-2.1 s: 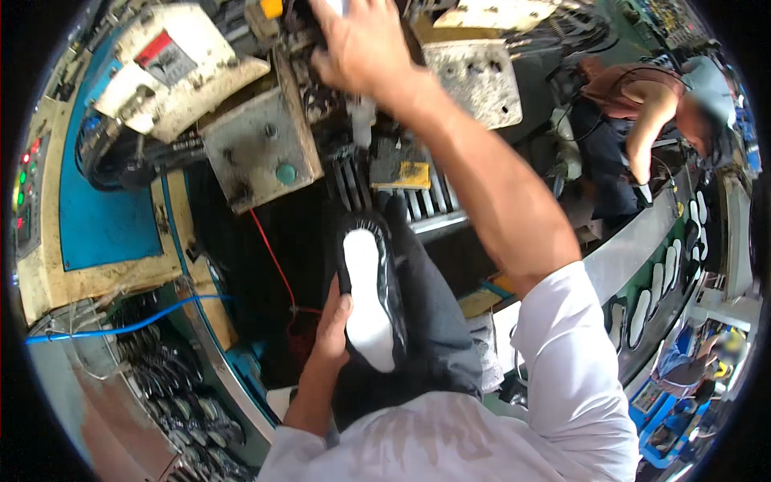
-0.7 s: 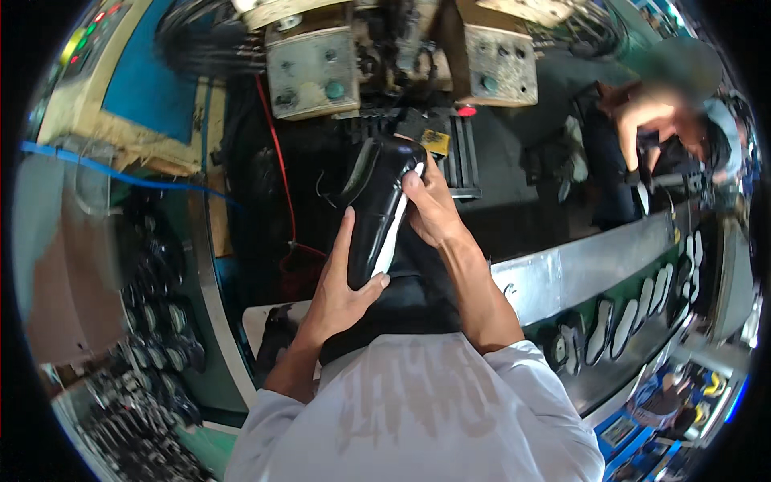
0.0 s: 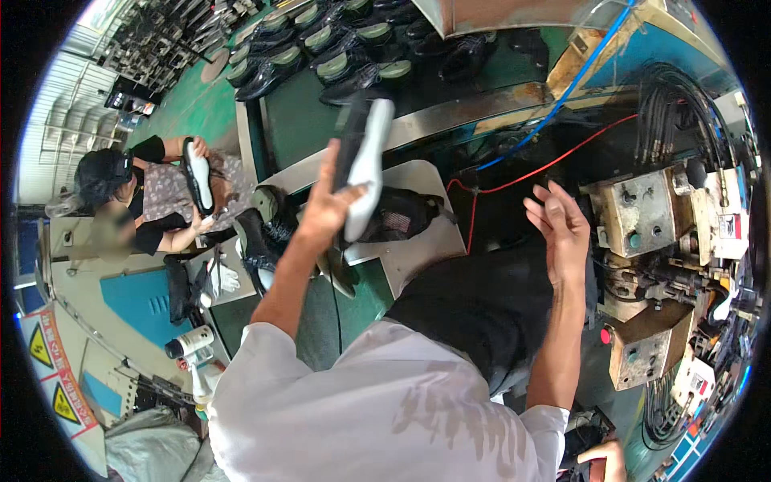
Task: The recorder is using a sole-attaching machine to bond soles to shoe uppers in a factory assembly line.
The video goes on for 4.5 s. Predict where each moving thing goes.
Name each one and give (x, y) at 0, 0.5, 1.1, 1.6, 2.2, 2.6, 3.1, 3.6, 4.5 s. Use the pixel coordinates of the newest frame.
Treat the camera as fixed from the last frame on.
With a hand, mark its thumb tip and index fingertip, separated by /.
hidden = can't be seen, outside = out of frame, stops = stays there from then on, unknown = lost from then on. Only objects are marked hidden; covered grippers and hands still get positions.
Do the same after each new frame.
black shoe with white insole: (364, 166) (302, 166) hidden hidden hidden hidden hidden hidden hidden
black shoe with white insole: (720, 303) (720, 303) (720, 303) (720, 303) (720, 303) (720, 303) (720, 303) (720, 303) (652, 265)
black shoe with white insole: hidden hidden (364, 403) (371, 388) (492, 402) (535, 330) (539, 321) (552, 346) (691, 312)
left hand: (364, 194)/(334, 145) (286, 160)/(281, 151) (548, 358)/(554, 368) (521, 396)/(525, 405) (550, 430)/(557, 431) (602, 336)/(613, 330) (578, 309)/(589, 289) (616, 302)/(618, 293) (639, 225)/(625, 240)
right hand: (551, 200)/(548, 182) (574, 274)/(568, 263) (337, 445)/(333, 449) (361, 390)/(372, 419) (495, 410)/(495, 424) (542, 353)/(552, 351) (505, 360)/(540, 342) (524, 373)/(558, 365) (670, 317)/(694, 313)

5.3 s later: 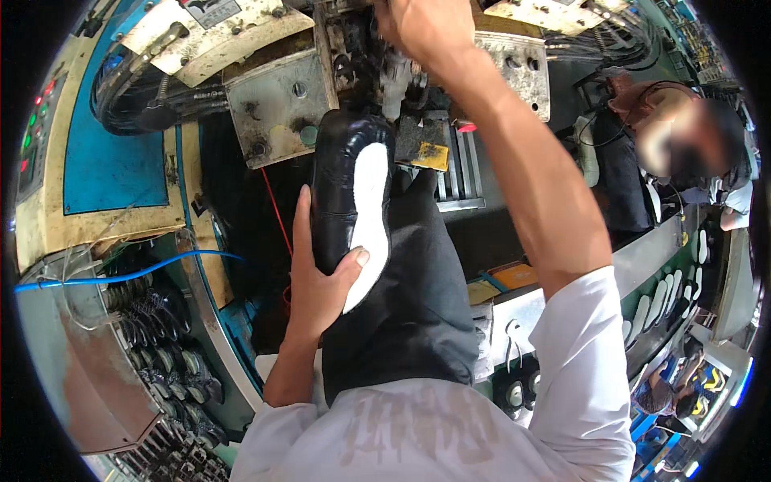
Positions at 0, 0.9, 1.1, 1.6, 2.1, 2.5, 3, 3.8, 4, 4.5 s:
black shoe with white insole: (354, 205) (385, 270) (401, 290) (402, 290) (408, 289) (397, 290) (400, 298) stops
metal lasting pliers: (512, 343) hidden hidden (516, 331) (481, 257) (435, 259) (443, 240) (458, 205) (437, 252) (473, 225)
left hand: (357, 257)/(307, 191) (393, 313)/(362, 258) (408, 332)/(392, 281) (412, 323)/(391, 272) (412, 321)/(387, 269) (403, 322)/(380, 272) (399, 325)/(374, 276) (397, 324)/(374, 275) (399, 325)/(380, 276) (397, 322)/(373, 271)
right hand: (376, 19)/outside (409, 258)/(417, 209) (454, 272)/(447, 242) (507, 335)/(520, 328) (472, 271)/(482, 264) (455, 272)/(461, 258) (451, 257)/(458, 243) (449, 250)/(452, 235) (460, 264)/(464, 256) (437, 260)/(444, 273)

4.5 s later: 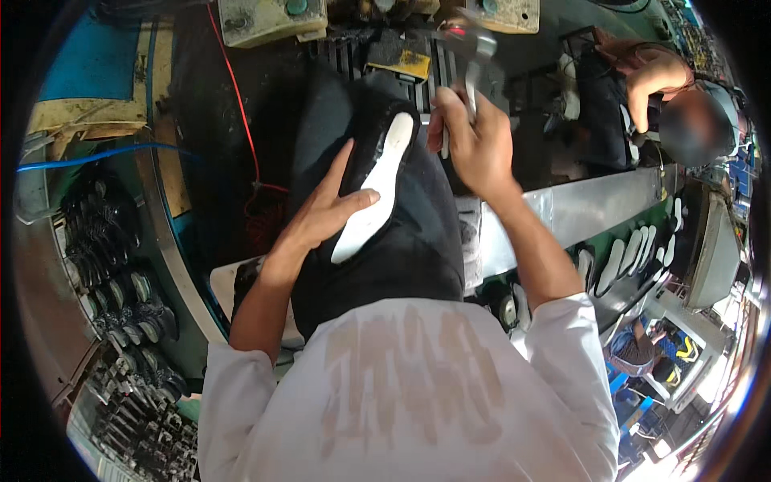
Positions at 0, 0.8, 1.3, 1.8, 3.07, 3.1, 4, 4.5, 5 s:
black shoe with white insole: (377, 181) (304, 167) (171, 381) (205, 359) stops
black shoe with white insole: hidden hidden hidden hidden (503, 292) (504, 292) (443, 199) (425, 203) (432, 173)
metal lasting pliers: (473, 70) (438, 144) (440, 121) (506, 184) (518, 240) stops
left hand: (378, 195)/(352, 143) (320, 238)/(265, 175) (199, 352)/(179, 357) (204, 359)/(191, 356) (434, 172)/(457, 157) (438, 178)/(460, 163) (452, 115)/(455, 100) (413, 121)/(422, 109) (414, 103)/(411, 101)
right hand: (432, 110)/(436, 133) (438, 171)/(440, 160) (438, 146)/(438, 140) (480, 200)/(490, 200) (486, 303)/(511, 314) (485, 303)/(508, 314) (464, 189)/(456, 156) (451, 147)/(435, 129) (416, 250)/(421, 201)

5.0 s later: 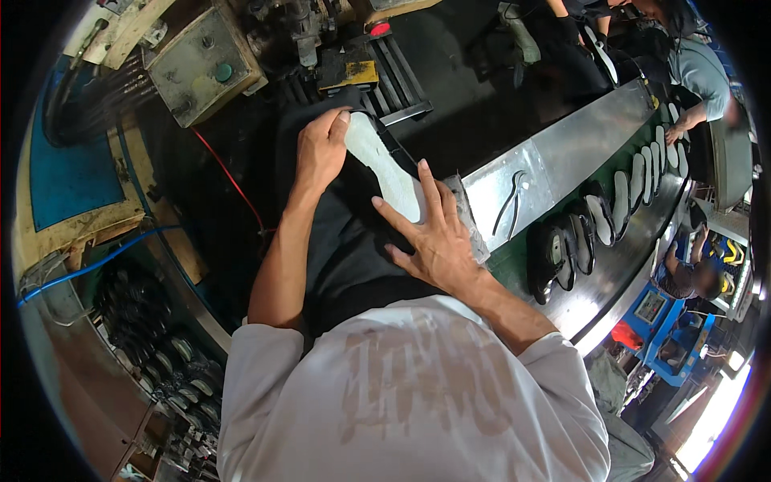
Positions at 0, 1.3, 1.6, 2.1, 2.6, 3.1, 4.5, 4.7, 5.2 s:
black shoe with white insole: hidden (176, 47) (203, 178) (232, 210) (264, 205) (274, 135) (308, 220) (336, 201) (358, 182)
black shoe with white insole: (385, 171) outside outside outside outside hidden hidden hidden hidden
left hand: (346, 114)/(347, 112) (124, 83)/(203, 34) (159, 188)/(214, 151) (201, 218)/(230, 188) (234, 208)/(266, 188) (242, 141)/(268, 127) (314, 224)/(265, 191) (333, 195)/(301, 169) (341, 199)/(322, 169)
right hand: (397, 248)/(379, 202) outside outside outside (279, 4)/outside outside (283, 168)/(284, 133) (425, 139)/(426, 123) (513, 216)/(522, 212)

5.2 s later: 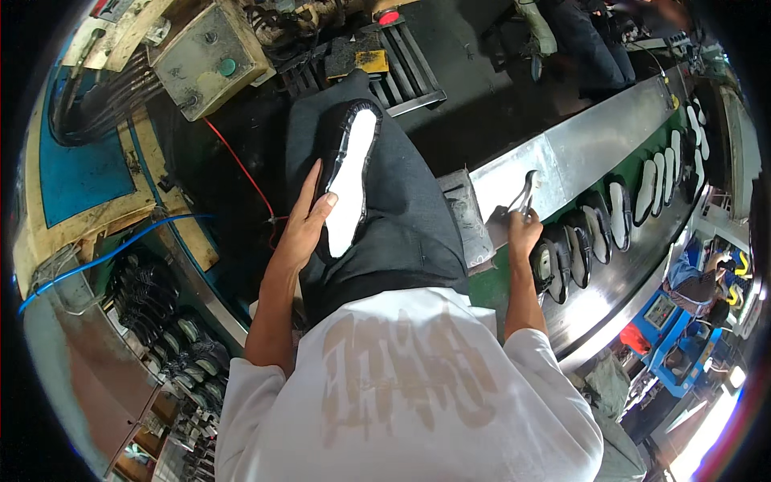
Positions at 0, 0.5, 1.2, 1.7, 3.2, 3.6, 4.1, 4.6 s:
black shoe with white insole: (349, 178) (347, 181) (335, 188) (230, 284) hidden hidden hidden hidden
black shoe with white insole: hidden hidden hidden hidden (541, 260) (530, 252) (528, 196) (411, 154)
metal lasting pliers: (526, 195) (415, 75) (341, 122) (340, 126) (537, 174) stops
left hand: (332, 196)/(316, 165) (338, 206)/(315, 166) (331, 208)/(312, 172) (255, 305)/(221, 299) (340, 113)/(345, 82) (460, 157)/(472, 138) (539, 144)/(550, 101) (379, 82)/(382, 62)
right hand: (515, 210)/(526, 206) (406, 128)/(416, 109) (393, 139)/(395, 123) (374, 143)/(368, 131) (513, 192)/(526, 195) (519, 269)/(546, 262) (555, 208)/(521, 189) (398, 119)/(424, 73)

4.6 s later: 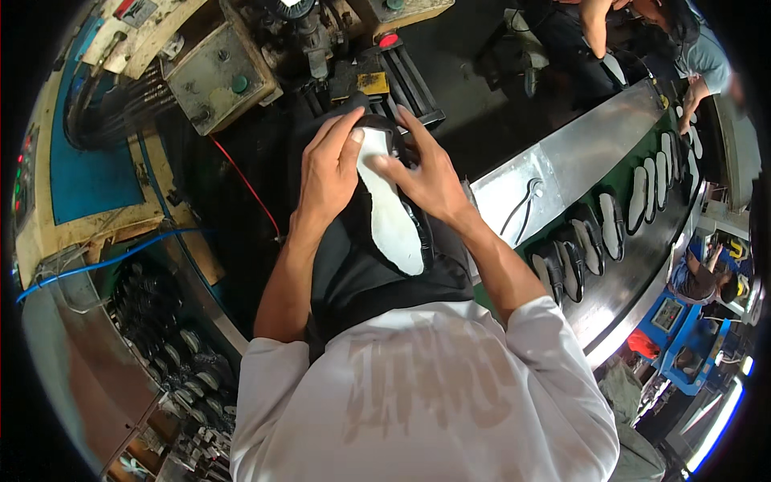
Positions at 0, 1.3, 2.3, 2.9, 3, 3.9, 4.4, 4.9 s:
black shoe with white insole: (293, 7) (293, 7) (293, 7) (233, 113) (236, 123) (319, 121) (351, 179) (351, 193)
black shoe with white insole: (390, 196) (392, 177) (434, 70) outside outside hidden hidden hidden
left hand: (360, 129)/(363, 109) (362, 115)/(361, 109) outside (157, 120)/(200, 84) (160, 127)/(201, 93) (300, 141)/(253, 91) (341, 197)/(299, 158) (342, 176)/(305, 151)
right hand: (379, 163)/(406, 115) (399, 257)/(377, 215) (455, 164)/(434, 113) (292, 5)/outside (290, 6)/outside outside (340, 20)/outside (521, 201)/(535, 203)

